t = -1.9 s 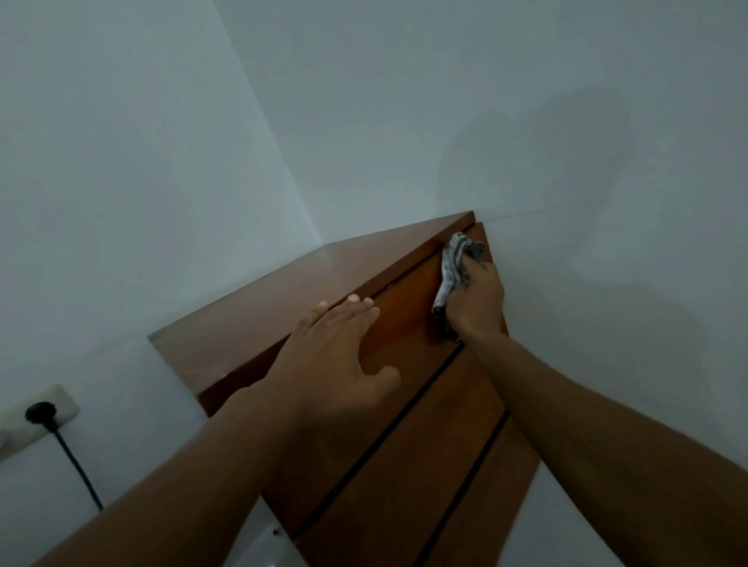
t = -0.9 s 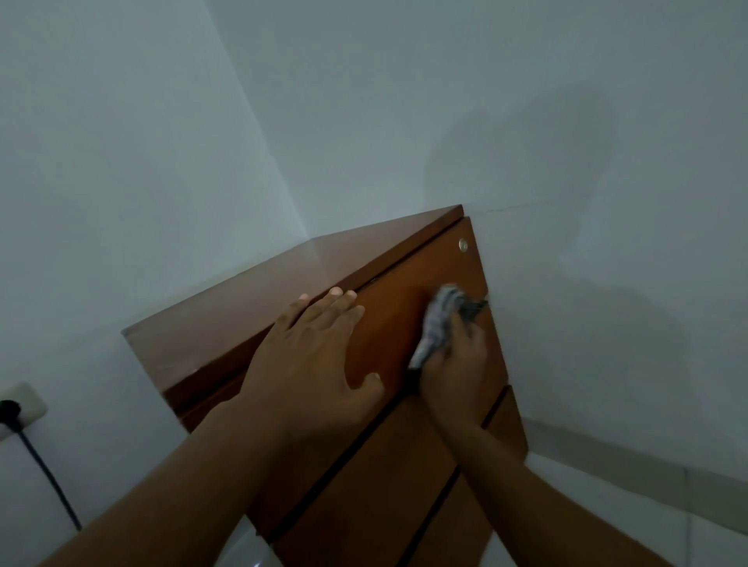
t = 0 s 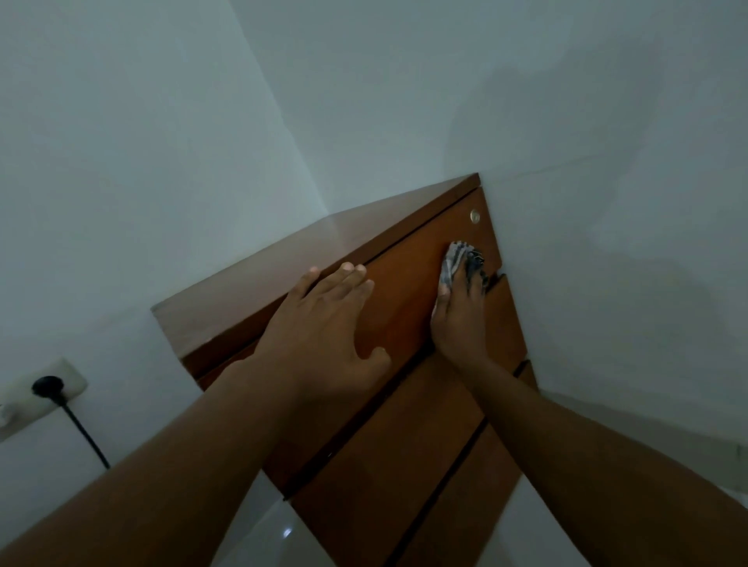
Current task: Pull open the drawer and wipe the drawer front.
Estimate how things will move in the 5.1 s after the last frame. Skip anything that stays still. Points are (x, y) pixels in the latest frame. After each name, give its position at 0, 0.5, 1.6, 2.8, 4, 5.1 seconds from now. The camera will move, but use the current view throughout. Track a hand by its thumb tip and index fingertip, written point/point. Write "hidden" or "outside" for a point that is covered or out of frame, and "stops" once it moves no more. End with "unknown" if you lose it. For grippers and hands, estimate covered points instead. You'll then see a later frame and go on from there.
black and white patterned cloth: (459, 263) (444, 309) (364, 292) (444, 300) (440, 315) (405, 389)
brown wooden drawer: (407, 430) (407, 430) (407, 430) (409, 471) (452, 490) (458, 490)
left hand: (391, 345)/(376, 266) (375, 373)/(363, 288) (296, 422)/(306, 341) (368, 532)/(326, 447) (405, 490)/(334, 417) (414, 494)/(372, 407)
right hand: (446, 283)/(468, 257) (444, 337)/(453, 280) (371, 318)/(376, 271) (448, 309)/(459, 271) (445, 330)/(448, 290) (445, 403)/(405, 385)

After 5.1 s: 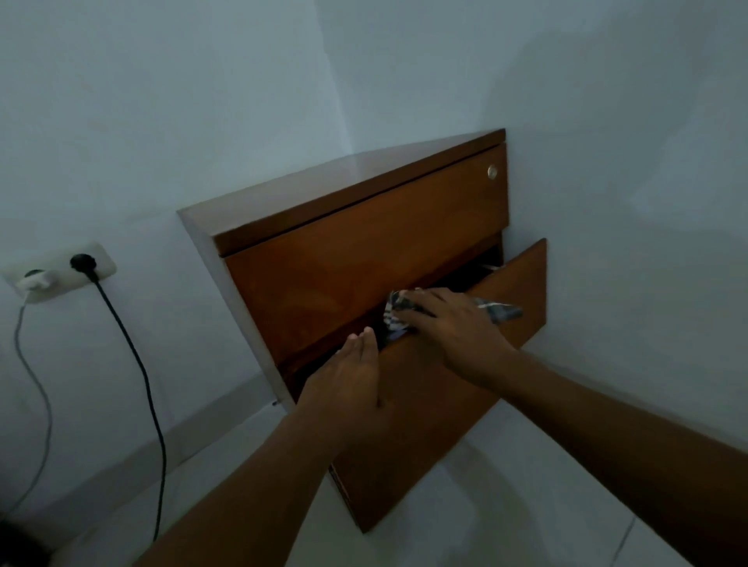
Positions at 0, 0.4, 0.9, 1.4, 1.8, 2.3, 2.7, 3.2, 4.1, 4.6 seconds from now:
black and white patterned cloth: (403, 311) (468, 265) (510, 245) (474, 330) (464, 318) (429, 336) (472, 317) (436, 342) (472, 343) (407, 382)
brown wooden drawer: (432, 380) (439, 361) (455, 351) (441, 362) (430, 357) (438, 357) (435, 347) (430, 347) (426, 347) (425, 341)
left hand: (395, 390)/(372, 319) (414, 390)/(390, 314) (423, 382)/(410, 301) (417, 370)/(422, 306) (424, 356)/(423, 307) (424, 360)/(424, 306) (420, 352)/(419, 303) (415, 346)/(419, 305) (411, 355)/(411, 302) (406, 364)/(408, 306)
right hand: (435, 327)/(403, 309) (484, 273)/(465, 256) (531, 271)/(511, 246) (483, 338)/(498, 313) (462, 331)/(483, 305) (423, 358)/(448, 330) (471, 329)/(491, 309) (421, 350)/(456, 326) (466, 352)/(484, 337) (400, 396)/(422, 375)

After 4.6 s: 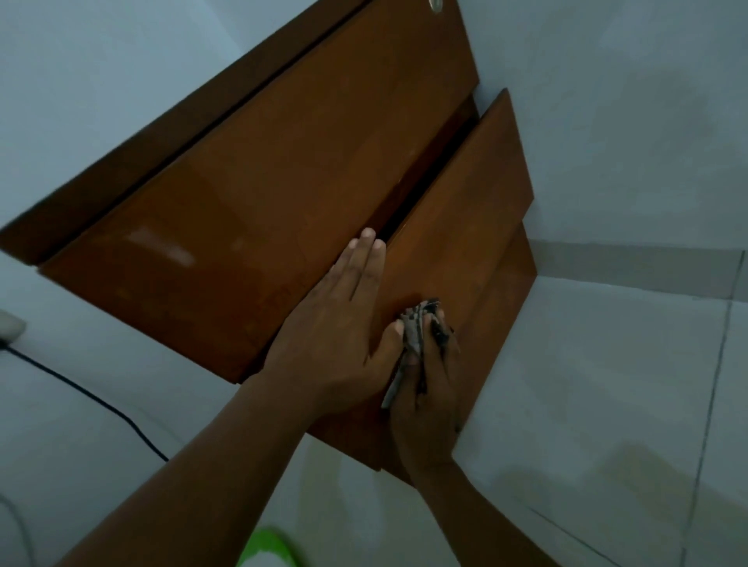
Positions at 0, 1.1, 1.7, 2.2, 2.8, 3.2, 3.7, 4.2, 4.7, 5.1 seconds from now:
black and white patterned cloth: (414, 333) (470, 252) (433, 288) (423, 234) (394, 209) (434, 161) (444, 150) (464, 235) (398, 303) (395, 317)
brown wooden drawer: (417, 278) (400, 283) (394, 289) stops
left hand: (402, 318)/(378, 238) (363, 310)/(368, 243) (363, 309)/(370, 242) (366, 309)/(362, 246) (373, 314)/(376, 248) (375, 314)/(380, 249) (374, 316)/(379, 251) (376, 320)/(378, 256) (402, 508)/(389, 436) (428, 493)/(391, 423)
right hand: (411, 352)/(429, 318) (478, 253)/(482, 232) (435, 299)/(449, 274) (425, 246)/(440, 214) (403, 224)/(406, 190) (449, 149)/(452, 125) (433, 152)/(456, 124) (466, 199)/(457, 226) (398, 316)/(403, 283) (400, 333)/(401, 299)

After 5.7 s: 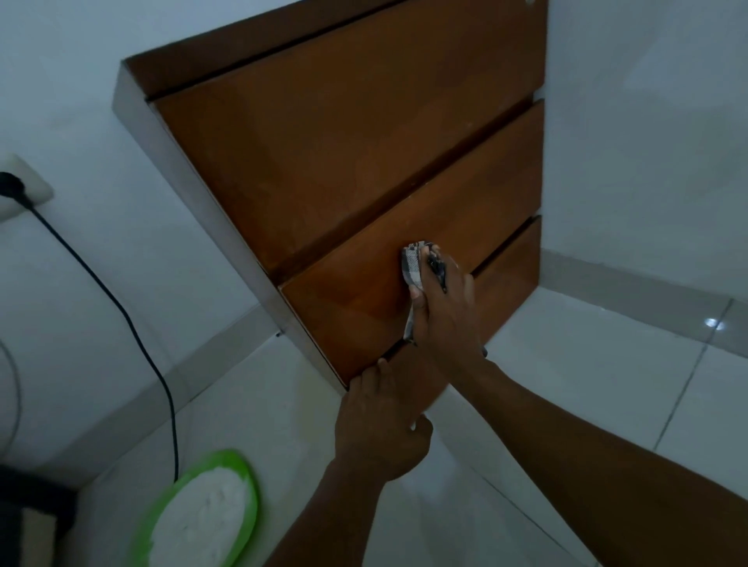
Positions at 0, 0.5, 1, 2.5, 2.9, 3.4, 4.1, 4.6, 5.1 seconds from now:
black and white patterned cloth: (416, 270) (421, 270) (434, 288) (427, 323) (408, 358) (457, 316) (536, 283) (542, 298) (537, 297)
brown wooden drawer: (430, 365) (444, 365) (452, 373) (461, 365) (467, 363) (473, 359) (505, 331) (513, 315) (515, 310)
left hand: (421, 415)/(382, 359) (430, 384)/(389, 357) (439, 398)/(385, 356) (443, 413)/(367, 349) (444, 416)/(365, 357) (441, 433)/(396, 360) (493, 341)/(490, 290) (519, 346)/(492, 290) (516, 347)/(497, 290)
right hand: (418, 285)/(425, 258) (427, 284)/(431, 254) (439, 299)/(438, 267) (436, 332)/(430, 303) (422, 368)/(401, 341) (473, 346)/(443, 319) (548, 277)/(542, 257) (554, 295)/(546, 294) (540, 297)/(542, 292)

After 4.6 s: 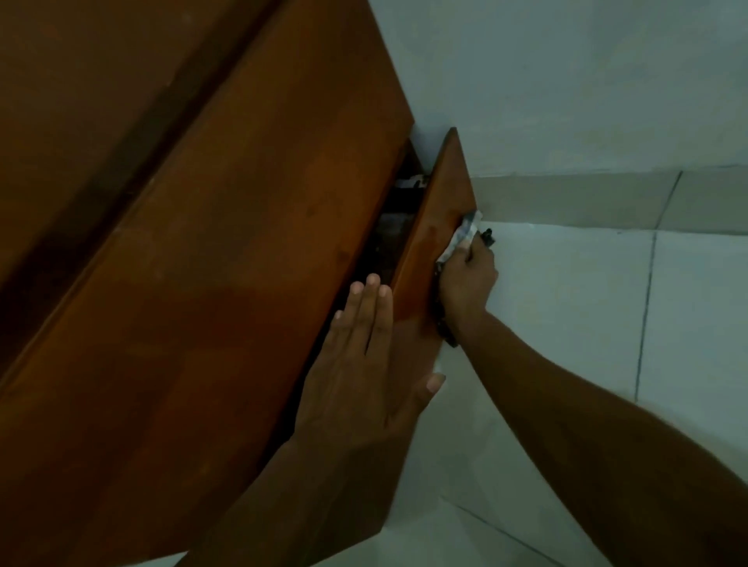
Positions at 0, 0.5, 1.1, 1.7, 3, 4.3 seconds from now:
black and white patterned cloth: (459, 243) (451, 248) (462, 201) (463, 213) (372, 500) (360, 402)
brown wooden drawer: (409, 345) (409, 341) (412, 335) (410, 339) (399, 358) (408, 337)
left hand: (439, 370)/(380, 287) (435, 374)/(386, 286) (441, 369)/(389, 283) (430, 366)/(380, 286) (338, 495)/(300, 420) (353, 496)/(304, 417)
right hand: (470, 237)/(462, 232) (454, 249)/(455, 237) (454, 182)/(458, 184) (465, 199)/(463, 198) (331, 517)/(341, 479) (358, 423)/(370, 381)

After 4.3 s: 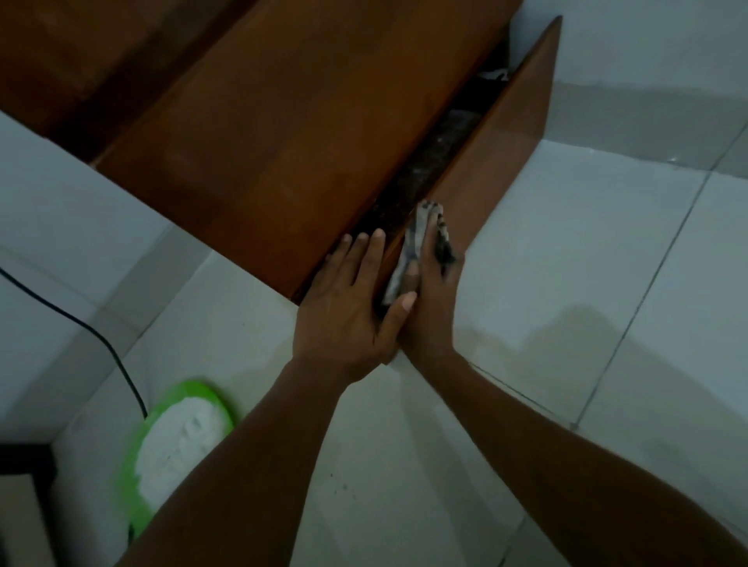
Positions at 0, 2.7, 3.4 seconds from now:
brown wooden drawer: (473, 193) (426, 142) (426, 142)

